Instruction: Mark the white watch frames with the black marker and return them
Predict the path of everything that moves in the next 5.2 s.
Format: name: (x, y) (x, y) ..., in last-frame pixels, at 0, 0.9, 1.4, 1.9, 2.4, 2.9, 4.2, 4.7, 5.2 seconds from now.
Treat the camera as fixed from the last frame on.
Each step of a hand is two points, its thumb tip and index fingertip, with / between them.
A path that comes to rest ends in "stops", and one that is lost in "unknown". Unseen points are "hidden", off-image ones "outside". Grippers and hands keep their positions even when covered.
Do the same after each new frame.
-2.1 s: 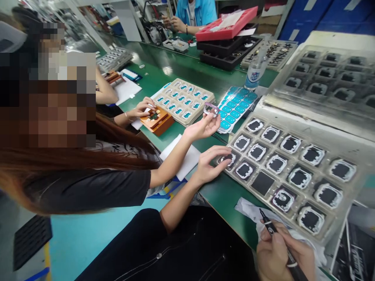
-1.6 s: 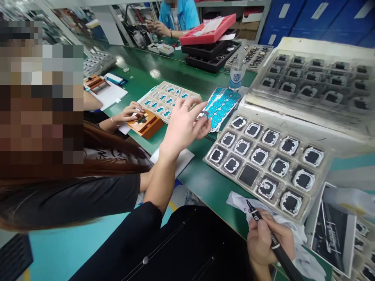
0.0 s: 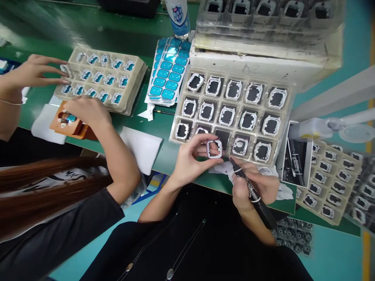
black marker: hidden (240, 187) (238, 186) (239, 185) (241, 184) (242, 188) (243, 195) (239, 191) (251, 197)
white watch frame: (214, 148) (215, 164) (216, 164) (215, 165) (215, 165) (215, 165) (215, 165) (215, 166) (217, 151)
left hand: (224, 165)/(217, 140) (220, 173)/(218, 158) (220, 171)/(219, 158) (219, 171)/(219, 159) (219, 170)/(219, 159) (221, 173)/(218, 158) (222, 176)/(218, 159) (221, 174)/(219, 159) (223, 161)/(222, 141)

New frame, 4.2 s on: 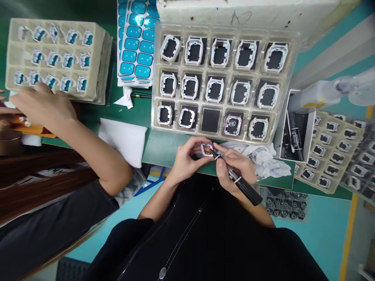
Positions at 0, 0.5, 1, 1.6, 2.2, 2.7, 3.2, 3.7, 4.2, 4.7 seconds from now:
black marker: (238, 179) (234, 175) (247, 180) (266, 187) (259, 181) (248, 175) (237, 175) (236, 173) (234, 174) (232, 173)
white watch frame: (207, 150) (209, 150) (208, 134) (210, 119) stops
white watch frame: (233, 124) (233, 124) (233, 124) (227, 129) (204, 148) (210, 153) stops
left hand: (216, 161)/(210, 143) (215, 159)/(211, 142) (215, 145)/(210, 121) (232, 141)/(224, 138) (216, 158)/(201, 151) (219, 165)/(211, 146) (217, 160)/(213, 144) (216, 157)/(214, 144) stops

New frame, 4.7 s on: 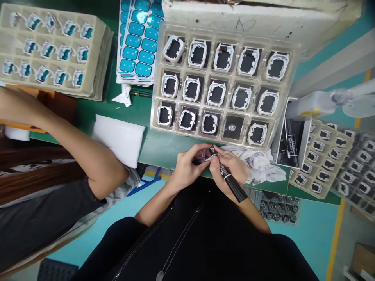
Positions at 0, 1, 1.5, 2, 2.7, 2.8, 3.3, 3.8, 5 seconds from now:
black marker: (230, 178) (233, 178) (259, 201) (267, 199) (279, 198) (286, 196) (292, 194) (286, 194) (242, 188)
white watch frame: (207, 155) (209, 154) (213, 164) (245, 150) (234, 130) stops
white watch frame: (257, 133) (257, 133) (257, 133) (257, 133) (257, 133) (257, 133) (257, 140) (211, 163) (209, 157)
left hand: (213, 160)/(211, 148) (214, 164)/(211, 147) (224, 183)/(217, 153) (256, 180)/(257, 131) (240, 143)/(244, 118) (238, 139)/(245, 119) (257, 152)/(251, 148) (226, 179)/(208, 168) (214, 170)/(211, 151)
right hand: (213, 158)/(216, 163) (214, 160)/(218, 164) (239, 177)/(237, 186) (252, 177)/(262, 184) (271, 182)/(281, 181) (279, 182)/(286, 178) (286, 182)/(287, 178) (279, 180)/(281, 177) (225, 172)/(236, 170)

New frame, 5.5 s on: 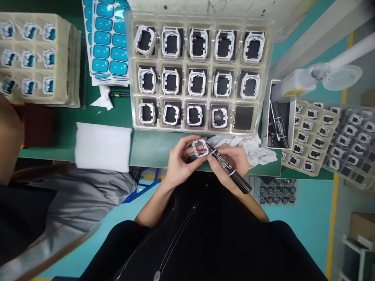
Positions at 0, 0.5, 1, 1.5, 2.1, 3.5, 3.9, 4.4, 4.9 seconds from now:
black marker: (229, 169) (228, 170) (227, 170) (228, 169) (227, 166) (247, 172) (243, 169) stops
white watch frame: (200, 148) (201, 148) (202, 149) (202, 150) (202, 150) (243, 128) (243, 119) stops
white watch frame: (147, 80) (147, 80) (147, 80) (147, 80) (147, 80) (147, 80) (147, 80) (149, 83) (179, 141)
left hand: (208, 159)/(200, 140) (206, 156)/(203, 143) (205, 156)/(205, 144) (205, 155)/(205, 144) (207, 157)/(205, 144) (243, 145)/(245, 116) (214, 104)/(210, 90) (160, 93)/(147, 97) (182, 148)/(174, 124)
right hand: (208, 160)/(218, 153) (207, 156)/(212, 157) (207, 154)/(211, 156) (207, 152)/(211, 155) (207, 151)/(211, 154) (227, 153)/(231, 157) (226, 154)/(230, 157) stops

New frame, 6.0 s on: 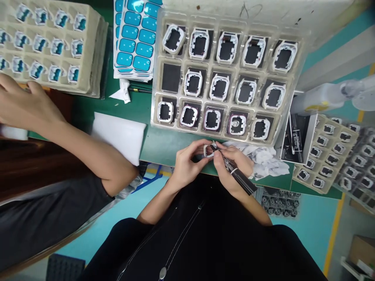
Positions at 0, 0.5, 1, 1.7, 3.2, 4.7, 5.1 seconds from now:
black marker: (235, 171) (231, 174) (230, 173) (238, 172) (246, 178) (236, 174) (233, 173)
white watch frame: (209, 151) (209, 151) (208, 151) (209, 151) (170, 77) stops
white watch frame: (193, 83) (193, 83) (193, 83) (193, 83) (193, 83) (207, 150) (209, 150)
left hand: (212, 158)/(211, 144) (209, 156)/(211, 144) (208, 157)/(211, 144) (214, 163)/(211, 142) (184, 91)/(176, 66) (212, 156)/(211, 141) (211, 155)/(212, 142)
right hand: (215, 153)/(218, 156) (213, 153)/(217, 159) (214, 152)/(216, 158) (216, 156)/(220, 159) (225, 160)/(232, 162) (215, 156)/(219, 158) (213, 153)/(217, 156)

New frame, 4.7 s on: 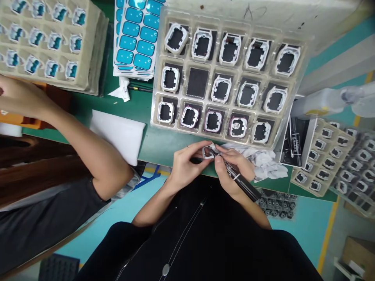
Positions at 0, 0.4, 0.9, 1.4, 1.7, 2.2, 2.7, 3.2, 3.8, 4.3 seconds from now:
black marker: (237, 176) (234, 176) (230, 179) (237, 173) (239, 174) (240, 175) (252, 182) (257, 182) stops
white watch frame: (208, 152) (210, 152) (209, 153) (209, 154) (209, 153) (209, 154) (209, 154) (201, 92) (202, 75) (202, 75)
white watch frame: (221, 89) (221, 89) (221, 89) (221, 89) (221, 89) (221, 89) (221, 89) (221, 89) (224, 90) (200, 148)
left hand: (212, 158)/(212, 143) (211, 157)/(212, 144) (211, 156)/(212, 146) (211, 157)/(212, 147) (214, 160)/(212, 144) (217, 164)/(212, 145) (217, 164)/(211, 145) (203, 110)/(204, 70) (229, 109)/(223, 101) (202, 159)/(193, 152)
right hand: (216, 158)/(220, 160) (214, 155)/(217, 158) (212, 158)/(215, 161) (215, 154)/(218, 158) (217, 156)/(219, 159) (218, 158)/(221, 161) (234, 163)/(240, 164) (238, 162)/(247, 164) (236, 161)/(246, 162) (236, 160)/(247, 161)

